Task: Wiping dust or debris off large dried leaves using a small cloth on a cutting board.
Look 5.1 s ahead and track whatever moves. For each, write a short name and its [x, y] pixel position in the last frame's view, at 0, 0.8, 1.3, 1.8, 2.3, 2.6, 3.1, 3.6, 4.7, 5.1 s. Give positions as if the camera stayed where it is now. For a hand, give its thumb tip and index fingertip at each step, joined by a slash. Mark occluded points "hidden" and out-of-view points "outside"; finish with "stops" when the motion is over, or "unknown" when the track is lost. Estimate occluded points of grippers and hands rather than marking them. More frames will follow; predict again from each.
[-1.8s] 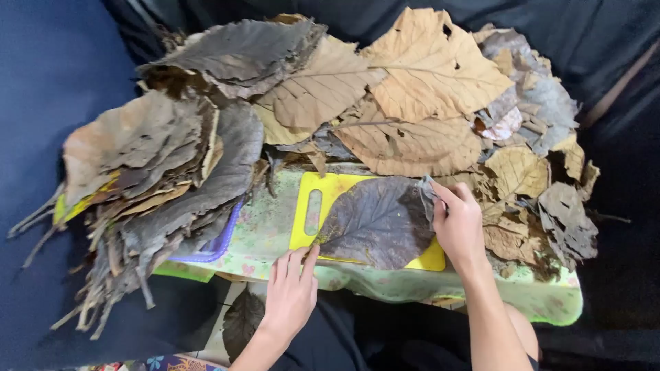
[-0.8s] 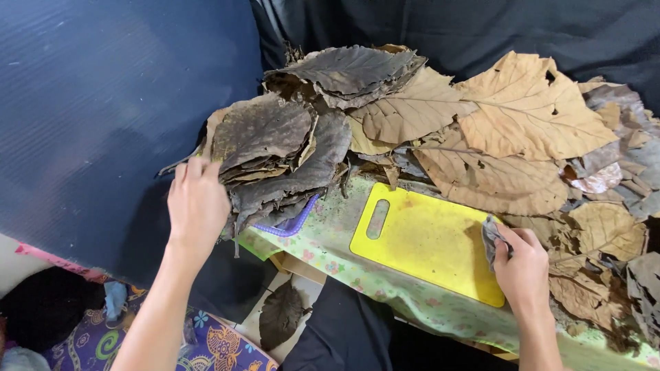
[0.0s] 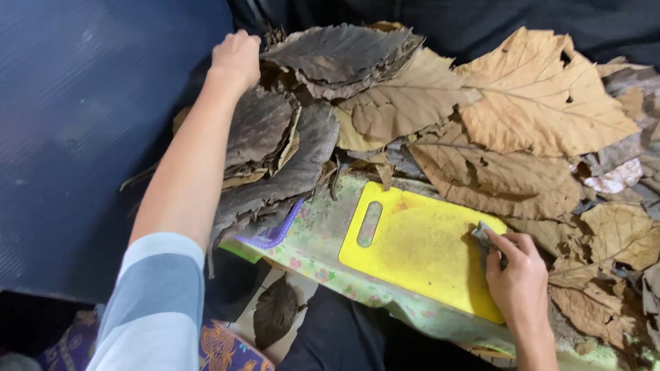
small gray cloth: [483, 236] [494, 238] outside [446, 256] [358, 249] [355, 249] [377, 260] [353, 247] [368, 239] [404, 265]
dark gray dried leaf with tan underside: [340, 54] [366, 1] [447, 237] [429, 261] [447, 258] [448, 260] [440, 253] [444, 254] [442, 251] [435, 246]
left hand: [245, 66]/[251, 51] [258, 27]/[260, 25] [345, 252]/[353, 239] [352, 259]/[360, 247] [338, 268]/[346, 252] [340, 267]/[345, 259] [338, 267]/[345, 253] [341, 267]/[344, 252] [356, 274]/[354, 250] [354, 279]/[352, 250]
right hand: [496, 254]/[490, 233] [506, 254]/[502, 236] outside [457, 276]/[443, 252] [373, 265]/[360, 249] [371, 268]/[355, 251] [386, 285]/[373, 267] [371, 261]/[351, 252] [378, 260]/[366, 244] [407, 295]/[404, 267]

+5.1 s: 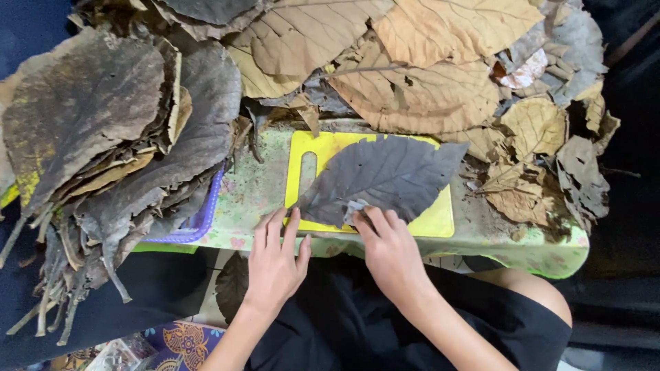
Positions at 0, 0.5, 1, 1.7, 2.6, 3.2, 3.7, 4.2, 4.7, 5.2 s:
small gray cloth: [355, 209] [323, 185] [374, 206] [346, 189] [375, 181] [430, 179] [366, 183] [419, 192] [376, 186] [443, 158]
right hand: [365, 238]/[355, 212] [340, 205]/[324, 185] [389, 227]/[374, 215] [358, 212]/[347, 190] [383, 201]/[376, 182] [439, 205]/[429, 185] [381, 207]/[367, 182] [432, 215]/[420, 195] [387, 207]/[376, 190] [450, 177]/[443, 164]

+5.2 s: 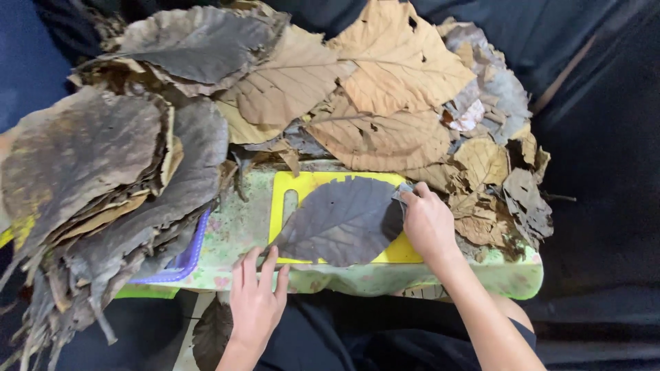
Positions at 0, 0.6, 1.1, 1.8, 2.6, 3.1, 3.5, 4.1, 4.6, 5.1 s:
small gray cloth: [403, 192] [363, 210] [352, 205] [295, 211] [315, 194] [306, 234] [328, 184] [327, 226] [353, 186] [354, 215]
dark gray dried leaf with tan underside: [345, 220] [341, 219] [344, 227] [356, 220] [360, 223] [359, 223] [354, 225] stops
right hand: [411, 207]/[404, 197] [375, 226]/[363, 215] [366, 221]/[349, 204] [307, 225]/[296, 212] [321, 209]/[315, 200] [324, 266]/[308, 237] [338, 204]/[326, 191] [343, 248]/[327, 231] [365, 205]/[353, 186] [369, 236]/[355, 217]

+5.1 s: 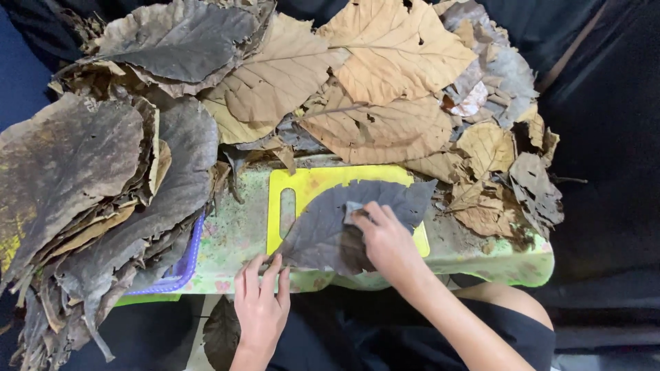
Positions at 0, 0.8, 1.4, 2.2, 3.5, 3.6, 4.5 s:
small gray cloth: [354, 212] [352, 226] [405, 173] [433, 192] [460, 195] [458, 194] [270, 244]
dark gray dried leaf with tan underside: [351, 224] [351, 224] [350, 225] [345, 230] [353, 202] [354, 204] [359, 216]
left hand: [285, 272]/[279, 256] [285, 271]/[277, 256] [282, 270]/[279, 256] [249, 283]/[256, 255] [259, 240]/[268, 243] [266, 244]/[272, 251] [280, 287]/[271, 261]
right hand: [370, 233]/[355, 215] [371, 249]/[354, 226] [415, 190]/[404, 174] [445, 209]/[436, 189] [465, 198]/[466, 184] [463, 196]/[465, 182] [290, 272]/[272, 247]

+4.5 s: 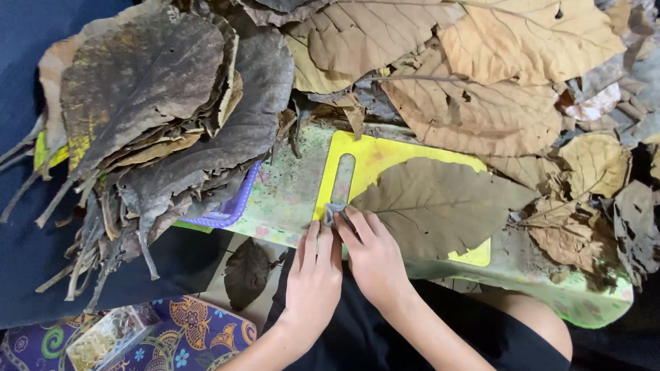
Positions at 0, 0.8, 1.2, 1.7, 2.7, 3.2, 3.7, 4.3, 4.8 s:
small gray cloth: [334, 211] [403, 217] [341, 205] [366, 216] [376, 205] [416, 219] [392, 207] [443, 226] [459, 223]
dark gray dried leaf with tan underside: [435, 206] [415, 202] [425, 200] [431, 203] [426, 198] [427, 200] [433, 205] stops
left hand: [332, 256]/[330, 228] [326, 258]/[323, 225] [334, 254]/[333, 223] [335, 249]/[338, 217] [341, 254]/[344, 218] [343, 251]/[344, 219] [349, 258]/[355, 218] [350, 255]/[360, 219] [350, 257]/[356, 225]
right hand: [348, 245]/[337, 215] [421, 238]/[405, 215] [354, 234]/[343, 209] [379, 244]/[367, 219] [395, 231]/[380, 213] [434, 242]/[424, 219] [408, 240]/[395, 204] [459, 253]/[450, 225] [475, 251]/[464, 223]

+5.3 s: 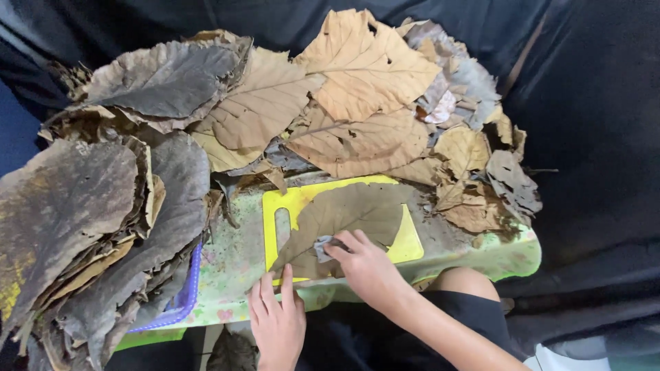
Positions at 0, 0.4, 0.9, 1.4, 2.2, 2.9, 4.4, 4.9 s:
small gray cloth: [324, 248] [370, 221] [383, 207] [329, 246] [364, 214] [385, 213] [289, 233] [287, 256]
right hand: [345, 264]/[326, 246] [390, 236]/[372, 217] [401, 223]/[386, 204] [348, 264]/[332, 244] [385, 235]/[368, 211] [403, 226]/[387, 212] [302, 248]/[285, 233] [306, 272]/[294, 259]

